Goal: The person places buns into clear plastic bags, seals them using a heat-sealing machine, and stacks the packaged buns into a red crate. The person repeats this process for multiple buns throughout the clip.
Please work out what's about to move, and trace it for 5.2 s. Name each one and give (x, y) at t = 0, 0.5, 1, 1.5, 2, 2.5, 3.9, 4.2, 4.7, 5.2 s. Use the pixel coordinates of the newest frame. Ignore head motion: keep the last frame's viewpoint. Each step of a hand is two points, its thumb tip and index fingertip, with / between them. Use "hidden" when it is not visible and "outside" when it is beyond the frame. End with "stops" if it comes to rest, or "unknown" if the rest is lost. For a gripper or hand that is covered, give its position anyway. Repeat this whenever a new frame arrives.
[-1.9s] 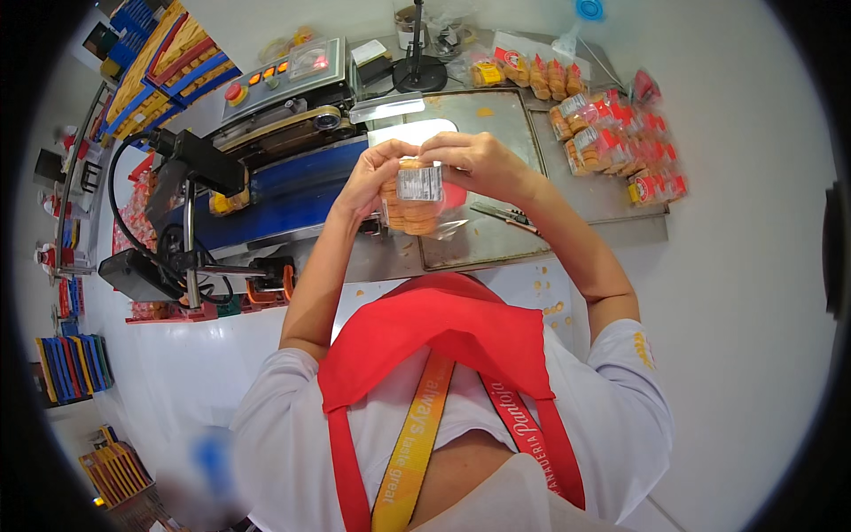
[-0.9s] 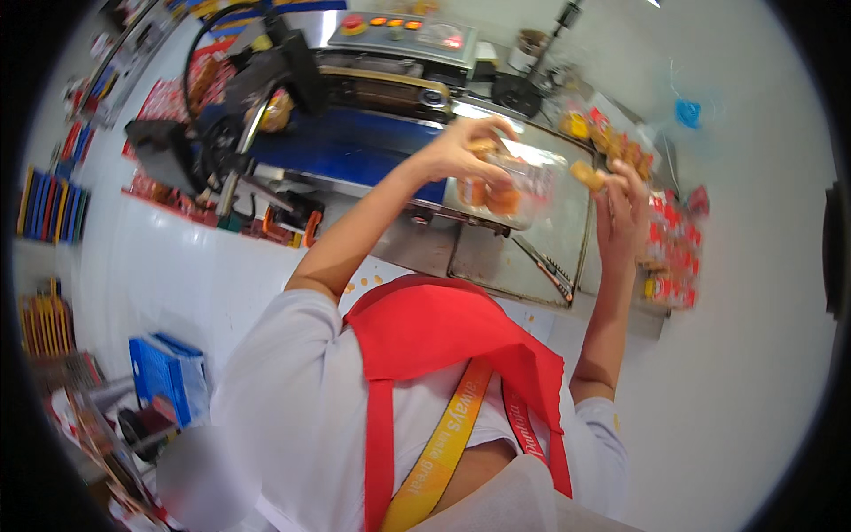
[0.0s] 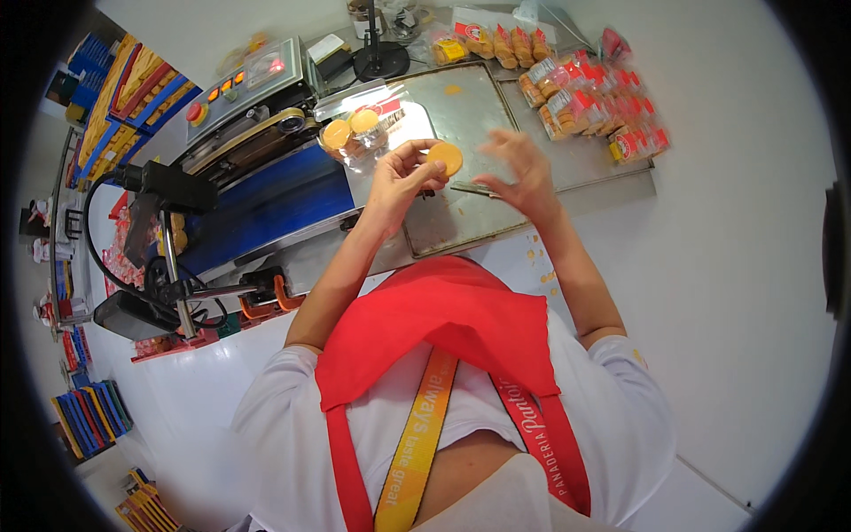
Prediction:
round golden bun: (444, 160) (443, 147) (446, 147) (444, 156) (443, 150) (438, 144) (431, 168) (428, 171) (430, 88) (374, 114)
knife with peach and black handle: (479, 192) (505, 157) (470, 164) (480, 158) (502, 143) (479, 159) hidden (466, 160) (467, 183) (467, 183)
left hand: (441, 162)/(441, 146) (446, 154)/(436, 135) (452, 153)/(437, 137) (450, 162)/(437, 147) (444, 152)/(440, 138) (440, 146)/(435, 137) (433, 172)/(431, 162) (426, 177)/(423, 161) (362, 135)/(318, 100) (369, 143)/(347, 111)
right hand: (479, 177)/(487, 143) (498, 174)/(506, 166) (474, 178)/(481, 177) (481, 174)/(489, 177) (500, 158)/(508, 166) (480, 175)/(488, 180) (490, 155)/(497, 155) (470, 141)/(477, 125) (437, 89)/(446, 82) (400, 100)/(386, 103)

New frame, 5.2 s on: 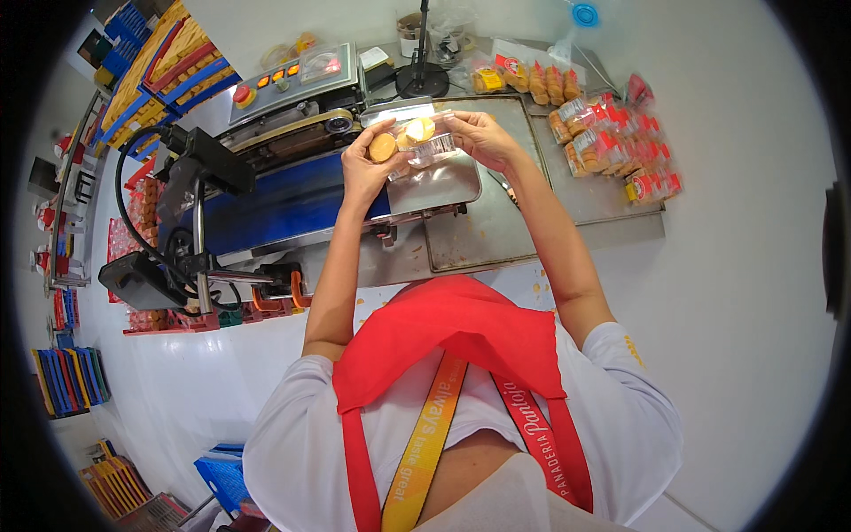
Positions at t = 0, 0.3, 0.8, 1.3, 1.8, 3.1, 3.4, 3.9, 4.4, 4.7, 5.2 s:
clear bag of round buns: (408, 145) (410, 153) (413, 160) (412, 112) (414, 124) (408, 145) (411, 146) (416, 138) (412, 140) (403, 147) (360, 155)
round golden bun: (420, 129) (412, 137) (402, 138) hidden hidden hidden hidden hidden hidden hidden hidden
left hand: (411, 155)/(395, 122) (410, 157)/(394, 127) (391, 143)/(391, 130) (355, 118)/(374, 101) (395, 123)/(385, 108) (385, 120)/(386, 115) (388, 135)/(389, 134) (391, 113)/(385, 107) (387, 112)/(388, 107) (377, 115)/(380, 110) (364, 174)/(350, 148)
right hand: (446, 119)/(432, 121) (452, 124)/(428, 126) (440, 133)/(419, 132) (418, 146)/(461, 102) (433, 122)/(442, 116) (438, 117)/(432, 115) (436, 126)/(436, 125) (423, 109)/(433, 101) (413, 108)/(420, 112) (393, 124)/(397, 118) (348, 139)/(364, 129)

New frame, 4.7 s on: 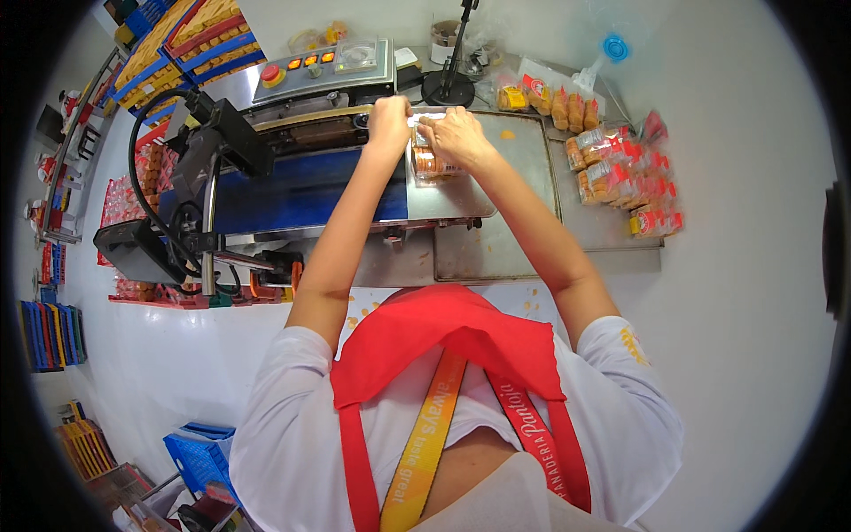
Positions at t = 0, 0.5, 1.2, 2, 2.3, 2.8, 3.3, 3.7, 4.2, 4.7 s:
clear bag of round buns: (433, 154) (390, 156) (235, 182) stops
bag of buns with red and yellow label: (602, 181) (602, 181) (604, 182) (480, 132) (455, 132) (458, 144) (456, 157) (451, 156) (441, 143) (439, 145)
left hand: (404, 116)/(407, 113) (384, 174)/(374, 146) (414, 171)/(405, 135) (443, 118)/(465, 112) (435, 138)/(416, 113) (431, 121)/(428, 116) (431, 130)/(429, 127) (428, 125)/(426, 122) (412, 115)/(412, 108) (412, 116)/(415, 113)
right hand: (419, 128)/(423, 123) (372, 136)/(388, 129) (595, 163)/(599, 159) (495, 132)/(551, 84) (467, 143)/(483, 122) (479, 122)/(478, 122) (476, 125)/(472, 124) (473, 124)/(470, 120) (451, 117)/(457, 113) (439, 123)/(441, 120)

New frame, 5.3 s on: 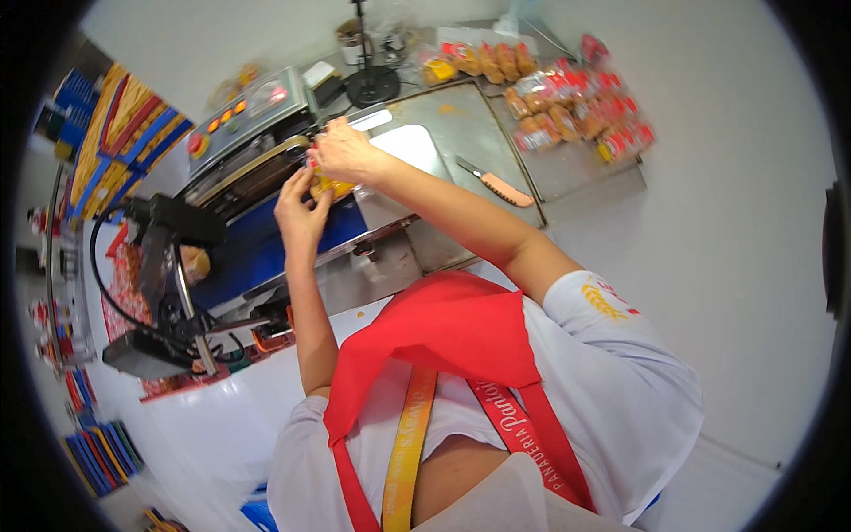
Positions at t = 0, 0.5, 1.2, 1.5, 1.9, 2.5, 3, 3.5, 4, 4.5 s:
bag of buns with red and yellow label: (330, 177) (323, 176) (175, 278) stops
clear bag of buns with nutrition label: (537, 133) (540, 134) (427, 101) (364, 104) (371, 131) (372, 146) (364, 154) (365, 169) (370, 152) (361, 166)
left hand: (328, 190)/(313, 170) (309, 201)/(295, 180) (405, 101)/(412, 96) (336, 115)/(361, 97) (361, 138)/(345, 128) (353, 128)/(354, 123) (342, 129)/(343, 124) (348, 144)/(344, 144) (343, 130)/(341, 123) (336, 141)/(335, 130)
right hand: (313, 158)/(326, 149) (535, 136)/(532, 127) (458, 58)/(474, 36) (395, 129)/(426, 75) (392, 131)/(402, 115) (395, 115)/(393, 113) (394, 116)/(385, 117) (396, 127)/(395, 124) (379, 118)/(380, 113) (348, 141)/(348, 129)

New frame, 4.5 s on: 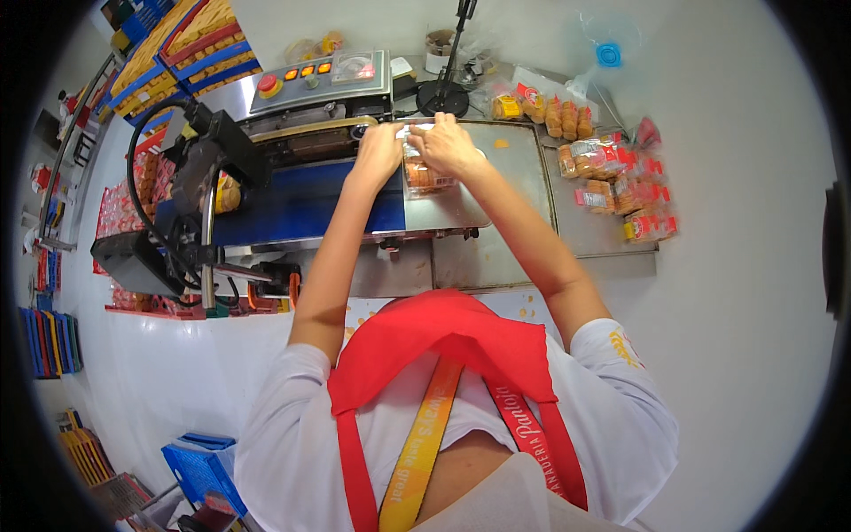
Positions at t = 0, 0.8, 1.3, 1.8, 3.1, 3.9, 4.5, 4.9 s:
clear bag of buns with nutrition label: (428, 165) (389, 162) (250, 209) stops
clear bag of buns with nutrition label: (596, 197) (598, 198) (597, 194) (544, 167) (506, 186) (455, 193) (466, 203) (468, 199)
left hand: (399, 136)/(401, 125) (366, 179)/(358, 159) (513, 241)/(524, 220) (533, 210)/(523, 154) (481, 199)/(477, 170) (449, 183)/(444, 150) (445, 176)/(445, 167) (449, 171)/(452, 162)
right hand: (409, 140)/(411, 129) (596, 193)/(596, 188) (586, 190)/(587, 187) (535, 173)/(540, 179) (519, 161)/(526, 156) (448, 176)/(454, 169) (454, 176)/(461, 171) (464, 165)/(470, 160)

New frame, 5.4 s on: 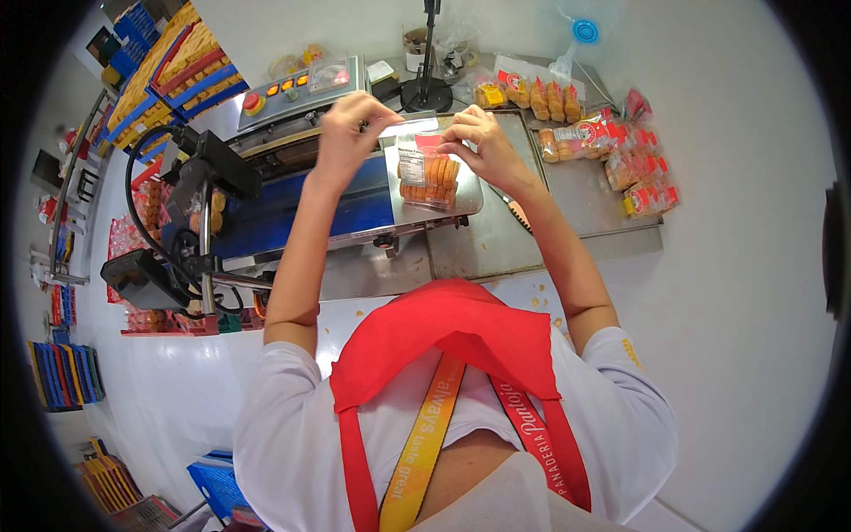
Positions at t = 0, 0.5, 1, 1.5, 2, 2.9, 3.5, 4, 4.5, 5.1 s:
clear bag of buns with nutrition label: (427, 173) (436, 159) (449, 142) (438, 138) (426, 147) (424, 161) (426, 151) (429, 151) (423, 156) (372, 168)
left hand: (394, 119)/(388, 117) (466, 183)/(396, 131) (442, 149)/(407, 118) (421, 129)/(419, 120) (413, 141)/(410, 135) (401, 127)/(390, 124) (396, 128)/(396, 122) (398, 126)/(400, 122) (395, 126)/(398, 122) (366, 178)/(352, 157)
right hand: (439, 151)/(446, 146) (443, 141)/(450, 132) (460, 143)/(462, 112) (463, 120)/(464, 115) (458, 129)/(456, 129) (443, 120)/(444, 120) (434, 116)/(436, 115) (431, 125)/(436, 122) (405, 133)/(408, 124) (361, 141)/(373, 136)

